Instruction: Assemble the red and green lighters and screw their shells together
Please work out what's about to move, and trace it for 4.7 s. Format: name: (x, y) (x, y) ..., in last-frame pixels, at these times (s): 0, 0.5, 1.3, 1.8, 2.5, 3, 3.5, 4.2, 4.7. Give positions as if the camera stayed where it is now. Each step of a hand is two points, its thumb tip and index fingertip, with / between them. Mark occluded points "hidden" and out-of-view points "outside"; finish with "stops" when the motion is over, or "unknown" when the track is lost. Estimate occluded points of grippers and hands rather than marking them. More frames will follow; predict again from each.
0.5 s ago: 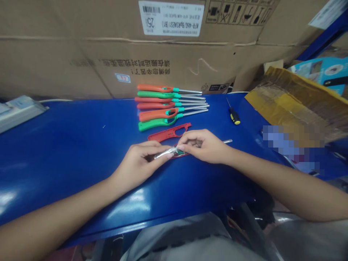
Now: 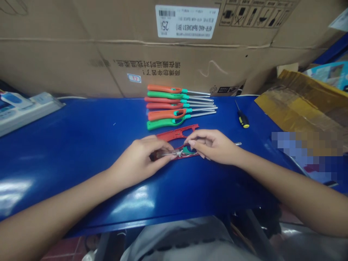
right hand: (188, 143)/(187, 146) (188, 145)/(186, 147) (193, 165)/(178, 161) (193, 172)/(176, 161) (198, 160)/(187, 153) (198, 165)/(190, 159) (197, 168)/(184, 160) (199, 171)/(187, 159) (198, 171)/(187, 159)

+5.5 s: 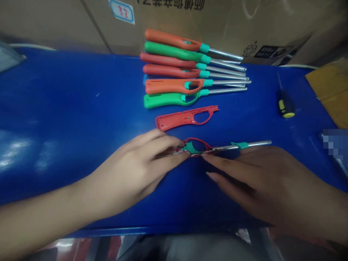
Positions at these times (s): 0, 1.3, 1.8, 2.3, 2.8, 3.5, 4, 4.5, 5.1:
right hand: (214, 175)/(201, 157) (214, 181)/(200, 157) (211, 180)/(197, 155) (212, 182)/(198, 155) (207, 173)/(195, 153) (208, 174)/(196, 155) (207, 173)/(195, 154) (206, 173)/(195, 153) (203, 176)/(192, 153)

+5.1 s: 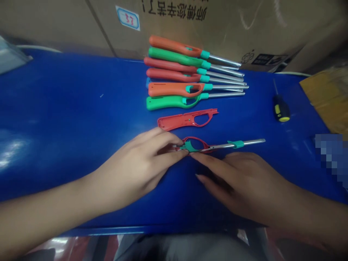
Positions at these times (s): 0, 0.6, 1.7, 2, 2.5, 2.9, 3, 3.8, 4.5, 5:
left hand: (173, 161)/(192, 153) (172, 161)/(191, 153) (172, 158)/(172, 155) (169, 159)/(172, 158) (169, 159)/(176, 154) (169, 158)/(174, 155) (170, 158)/(174, 155) (171, 154)/(177, 149) (171, 150)/(175, 149) (162, 130)/(161, 130)
right hand: (203, 176)/(192, 154) (201, 178)/(190, 157) (218, 151)/(209, 150) (216, 151)/(209, 152) (213, 155)/(207, 155) (209, 160)/(201, 156) (208, 161)/(199, 156) (205, 162)/(189, 150) (205, 154)/(191, 142) (215, 135)/(218, 138)

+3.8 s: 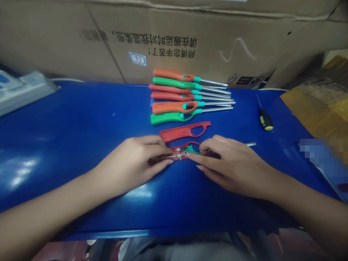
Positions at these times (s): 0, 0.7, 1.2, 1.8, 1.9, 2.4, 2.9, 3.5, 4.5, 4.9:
red lighter shell half: (184, 131) (184, 131) (184, 131) (186, 134) (186, 129) (186, 142) (185, 149) stops
left hand: (172, 161)/(178, 156) (172, 157)/(175, 156) (164, 141)/(163, 141) (167, 141)/(173, 138) (168, 142)/(176, 133) (168, 155)/(181, 142) (171, 163)/(179, 146) (171, 162)/(177, 148) stops
right hand: (202, 167)/(188, 157) (202, 160)/(189, 150) (208, 143)/(211, 146) (211, 134)/(210, 135) (212, 132)/(212, 133) (206, 140)/(201, 130) (198, 155)/(194, 142) (195, 157)/(192, 144) stops

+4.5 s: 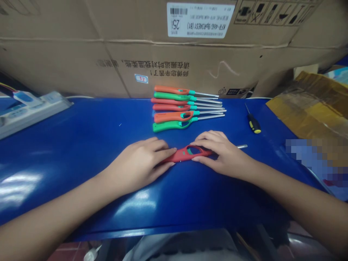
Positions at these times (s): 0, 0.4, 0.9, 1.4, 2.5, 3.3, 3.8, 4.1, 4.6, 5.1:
red lighter body with metal nozzle: (189, 157) (190, 156) (189, 156) (188, 156) (193, 159) (199, 159) (197, 162) (195, 166) (192, 155) (182, 142)
red lighter shell half: (184, 154) (184, 153) (184, 154) (182, 154) (188, 158) (193, 158) (191, 161) (190, 165) (186, 154) (176, 142)
left hand: (173, 163)/(177, 153) (173, 162)/(178, 152) (173, 163)/(177, 153) (173, 162)/(176, 151) (182, 164)/(184, 159) (175, 162)/(185, 151) (178, 169)/(183, 159) (182, 176)/(186, 163) (176, 164)/(181, 154) (170, 151)/(174, 144)
right hand: (194, 159)/(190, 148) (195, 157)/(191, 148) (194, 158)/(190, 148) (194, 159)/(190, 146) (193, 160)/(200, 160) (200, 150)/(203, 160) (193, 171)/(198, 163) (193, 174)/(194, 165) (205, 152)/(205, 152) (218, 136)/(218, 129)

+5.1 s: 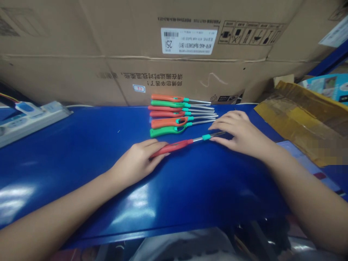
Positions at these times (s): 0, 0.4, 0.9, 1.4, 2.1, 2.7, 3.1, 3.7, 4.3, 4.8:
red lighter body with metal nozzle: (177, 146) (179, 148) (182, 157) (184, 159) (190, 154) (190, 156) (189, 157) (178, 162) stops
red lighter shell half: (172, 146) (174, 148) (177, 158) (178, 159) (185, 154) (184, 156) (183, 158) (173, 164) stops
black and yellow screwdriver: (243, 126) (243, 126) (243, 126) (243, 126) (243, 126) (243, 116) (182, 109) (105, 120) (108, 125) (112, 125)
left hand: (166, 154)/(170, 148) (168, 157)/(172, 151) (175, 167)/(177, 162) (173, 169)/(175, 163) (172, 163)/(174, 151) (170, 164)/(174, 155) (172, 167)/(173, 161) (173, 172)/(177, 155) (177, 175)/(179, 158) (177, 175)/(179, 158)
right hand: (211, 139)/(210, 133) (205, 143)/(203, 141) (199, 156)/(196, 155) (198, 157)/(195, 158) (203, 151)/(206, 144) (238, 118)/(238, 114) (176, 110)/(177, 109) (100, 114)/(114, 119) (99, 121)/(115, 124) (103, 123)/(116, 125)

